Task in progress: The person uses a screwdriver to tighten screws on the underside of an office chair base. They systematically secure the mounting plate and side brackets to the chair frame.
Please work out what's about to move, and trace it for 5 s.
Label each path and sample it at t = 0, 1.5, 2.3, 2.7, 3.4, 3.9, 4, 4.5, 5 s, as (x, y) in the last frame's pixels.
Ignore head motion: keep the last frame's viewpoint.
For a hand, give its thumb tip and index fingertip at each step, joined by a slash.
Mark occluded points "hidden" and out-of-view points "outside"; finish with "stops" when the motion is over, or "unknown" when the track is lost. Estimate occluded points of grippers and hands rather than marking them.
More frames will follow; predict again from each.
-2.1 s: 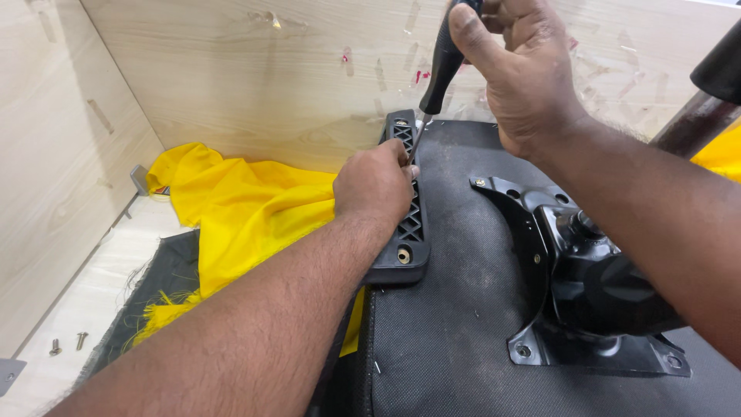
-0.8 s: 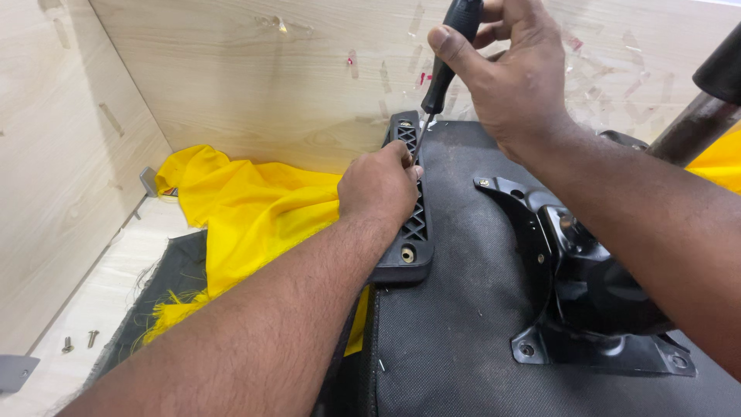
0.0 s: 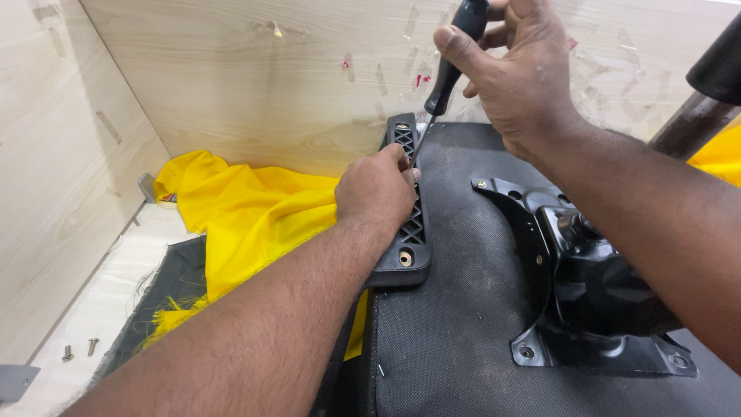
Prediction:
left hand: (417, 174)/(404, 171) (419, 170)/(406, 167) (417, 175)/(404, 172) (425, 173)/(410, 169) (426, 170)/(410, 162) (425, 173)/(412, 165) (425, 173)/(410, 167) (427, 170)/(409, 167) (419, 164)/(413, 157)
right hand: (445, 39)/(461, 8) (449, 37)/outside (466, 55)/outside (451, 65)/outside (433, 94)/(438, 87) (426, 107)/(437, 98) (430, 102)/(435, 91) stops

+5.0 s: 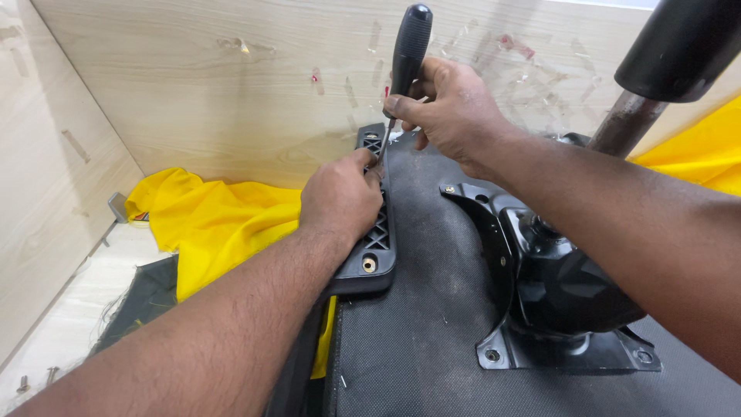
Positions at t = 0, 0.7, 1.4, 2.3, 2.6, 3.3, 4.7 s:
black-handled screwdriver: (404, 74) (400, 70) (394, 73) (383, 74) (386, 74) (386, 73) (397, 72)
right hand: (382, 102)/(387, 95) (380, 103)/(389, 93) (378, 100)/(383, 92) (373, 104)/(380, 105) (368, 108)/(375, 102) (369, 109)/(374, 103) (376, 106)/(380, 104)

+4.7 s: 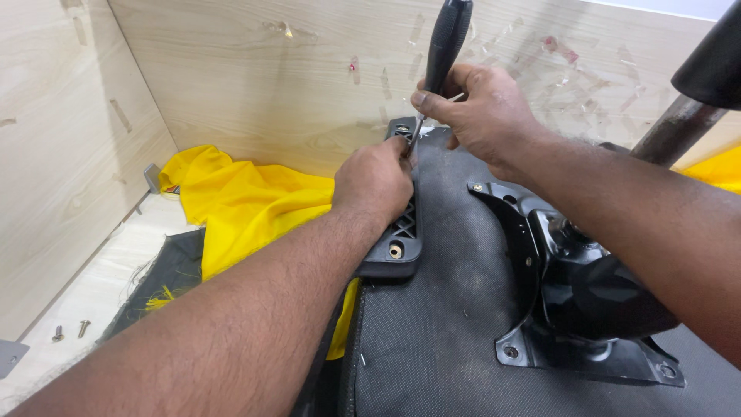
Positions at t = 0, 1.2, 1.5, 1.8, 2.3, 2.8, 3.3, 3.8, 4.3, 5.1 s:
black-handled screwdriver: (440, 65) (438, 60) (429, 60) (438, 59) (446, 60) (440, 58) (431, 57) (433, 57) (404, 58) (423, 63)
left hand: (407, 158)/(405, 157) (413, 162)/(401, 159) (413, 161)/(401, 161) (416, 167)/(398, 161) (408, 168)/(404, 160) (413, 157)/(403, 157) (415, 154)/(398, 156) (415, 151)/(400, 147) (411, 143)/(398, 146) (415, 153)/(401, 145)
right hand: (416, 97)/(419, 96) (417, 95)/(425, 89) (414, 96)/(418, 81) (417, 95)/(423, 84) (420, 89)/(425, 74) (421, 88)/(422, 85) (416, 92)/(421, 77) (409, 98)/(415, 86) (416, 94)/(416, 84) (409, 105)/(414, 96)

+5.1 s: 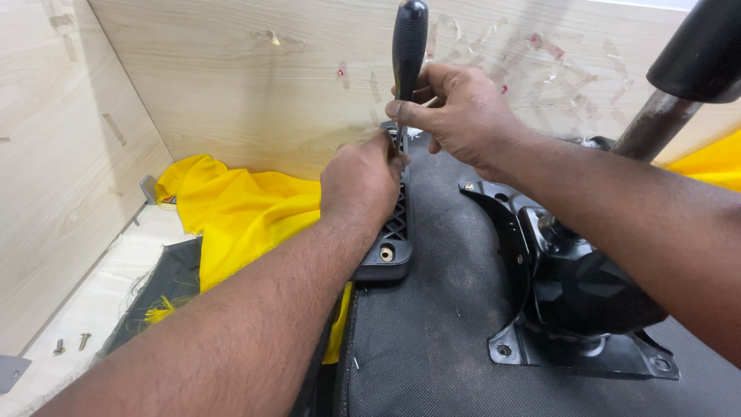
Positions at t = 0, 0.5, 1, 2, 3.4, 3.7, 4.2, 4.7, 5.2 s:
black-handled screwdriver: (406, 70) (421, 67) (419, 66) (426, 65) (423, 65) (428, 63) (432, 58) (451, 57) (461, 76)
left hand: (404, 158)/(389, 151) (382, 157)/(376, 150) (382, 156)/(376, 155) (382, 156)/(378, 153) (383, 154)/(378, 156) (384, 156)/(377, 155) (401, 173)/(384, 174) (393, 176)/(382, 174) (376, 181)/(372, 173)
right hand: (394, 112)/(399, 102) (407, 99)/(415, 72) (404, 102)/(412, 75) (406, 103)/(415, 83) (412, 103)/(413, 77) (415, 95)/(416, 73) (415, 90)/(420, 71) (428, 87)/(442, 69) (432, 99)/(445, 88)

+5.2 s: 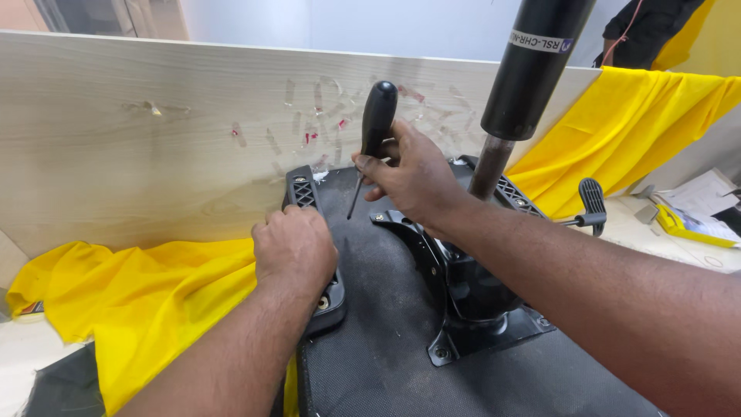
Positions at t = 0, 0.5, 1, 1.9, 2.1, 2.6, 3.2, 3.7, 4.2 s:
black-handled screwdriver: (374, 132) (372, 147) (365, 140) (341, 141) (320, 136) (348, 126) (371, 143) (400, 155) (676, 188)
left hand: (313, 234)/(306, 227) (317, 228)/(306, 228) (323, 230)/(309, 217) (324, 234)/(310, 220) (321, 231)/(310, 219) (313, 229)/(305, 221) (308, 223)/(307, 220) (330, 224)/(324, 226) (502, 238)/(501, 227)
right hand: (354, 157)/(361, 143) (347, 172)/(356, 154) (342, 163)/(356, 151) (325, 170)/(326, 151) (316, 167)/(312, 151) (337, 148)/(336, 138) (356, 152)/(354, 160) (375, 186)/(389, 178) (622, 199)/(631, 180)

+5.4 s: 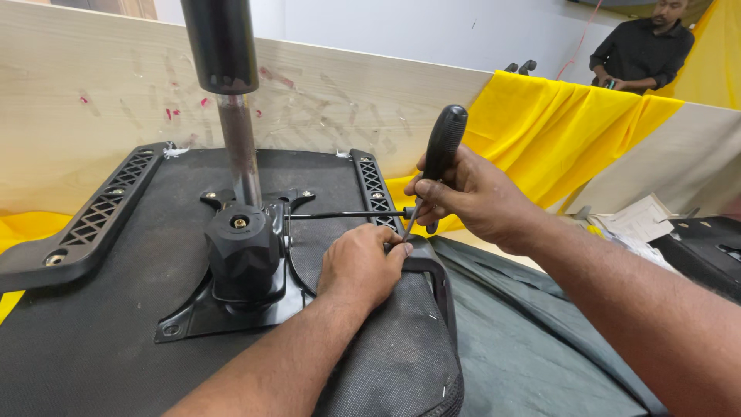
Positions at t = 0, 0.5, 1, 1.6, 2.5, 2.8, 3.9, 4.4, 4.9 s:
black-handled screwdriver: (439, 158) (426, 154) (435, 160) (427, 158) (428, 162) (433, 155) (436, 150) (438, 149) (419, 155)
left hand: (406, 249)/(399, 244) (412, 244)/(402, 240) (399, 238)/(406, 232) (405, 242)/(402, 234) (419, 268)/(404, 243) (420, 255)/(406, 249) (405, 228)/(411, 231) (405, 237)/(411, 237) (421, 217)/(414, 230)
right hand: (422, 184)/(421, 170) (409, 182)/(409, 164) (455, 92)/(430, 123) (443, 81)/(427, 114) (442, 96)/(427, 124) (449, 93)/(435, 122) (456, 78)/(438, 113) (448, 73)/(435, 121) (434, 91)/(399, 124)

